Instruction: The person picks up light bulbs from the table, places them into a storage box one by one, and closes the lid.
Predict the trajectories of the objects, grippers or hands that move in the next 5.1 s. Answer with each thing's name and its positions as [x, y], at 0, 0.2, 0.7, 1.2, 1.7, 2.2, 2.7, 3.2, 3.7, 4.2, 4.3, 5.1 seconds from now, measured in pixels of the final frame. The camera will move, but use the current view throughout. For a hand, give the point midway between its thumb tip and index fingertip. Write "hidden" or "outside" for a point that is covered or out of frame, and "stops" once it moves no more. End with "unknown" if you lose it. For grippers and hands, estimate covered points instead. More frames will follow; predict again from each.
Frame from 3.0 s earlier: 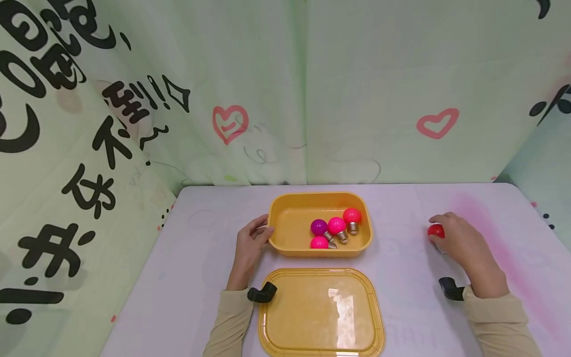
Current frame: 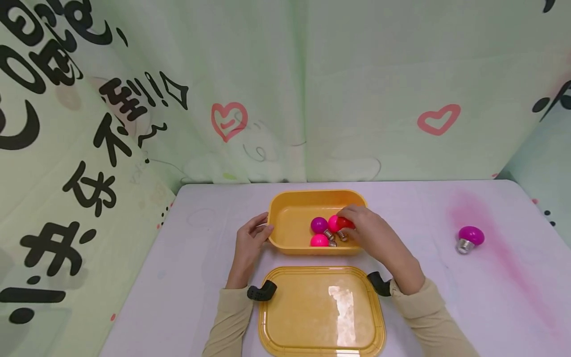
right hand: [346, 226] [343, 228] [338, 230] [336, 230] [337, 228] [352, 226] [381, 223] [407, 221] [433, 224] [454, 225] [456, 225] [465, 233]

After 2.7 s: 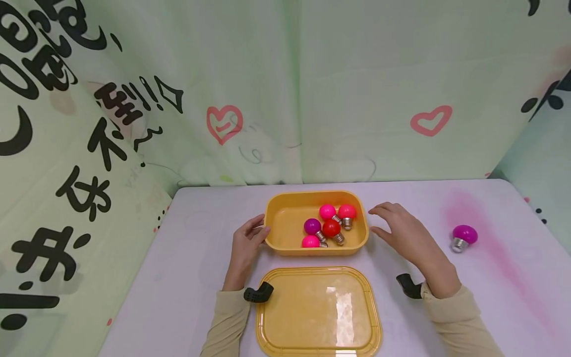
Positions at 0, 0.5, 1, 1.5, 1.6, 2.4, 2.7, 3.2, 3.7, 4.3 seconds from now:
purple light bulb: [463, 237] [463, 237] [463, 237] [463, 237] [463, 237] [461, 235] [455, 231] [436, 222] [412, 216] [379, 215]
right hand: [376, 223] [402, 221] [428, 224] [448, 224] [450, 224] [459, 232] [452, 228] [432, 218] [408, 214] [377, 213]

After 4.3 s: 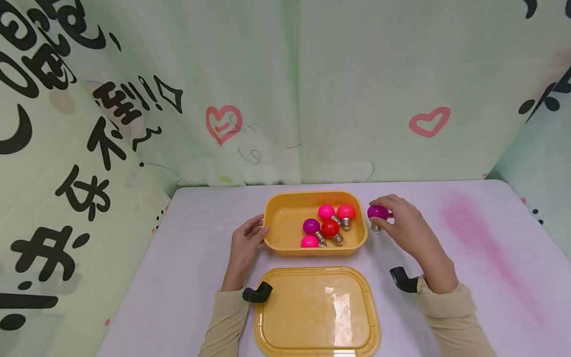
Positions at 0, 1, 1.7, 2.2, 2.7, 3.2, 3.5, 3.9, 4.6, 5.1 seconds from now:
purple light bulb: [378, 215] [347, 222] [341, 223] stops
left hand: [274, 220] [275, 220] [275, 218] [275, 218] [275, 218] [273, 219] [270, 222] [267, 232] [267, 251] [268, 263]
right hand: [376, 213] [347, 222] [342, 223] [339, 225] [339, 224] [344, 222] [350, 228] [359, 234] [373, 255] [370, 270]

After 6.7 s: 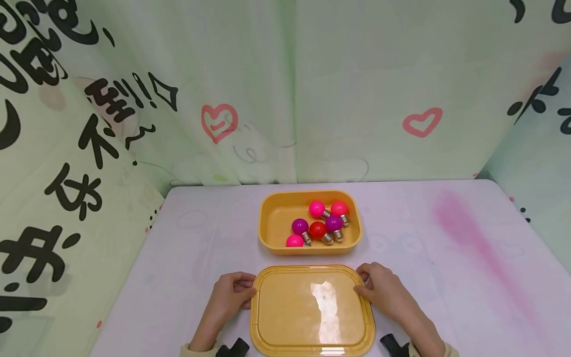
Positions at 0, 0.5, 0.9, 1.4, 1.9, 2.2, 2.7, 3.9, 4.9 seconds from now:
yellow box lid: [312, 310] [311, 306] [311, 295] [310, 282] [309, 267] [308, 255] [305, 239] [310, 222] [312, 223]
left hand: [265, 283] [263, 279] [261, 270] [259, 258] [258, 247] [256, 238] [250, 226] [255, 222] [263, 228]
right hand: [361, 280] [361, 273] [364, 261] [367, 248] [369, 236] [370, 228] [371, 218] [377, 210] [372, 216]

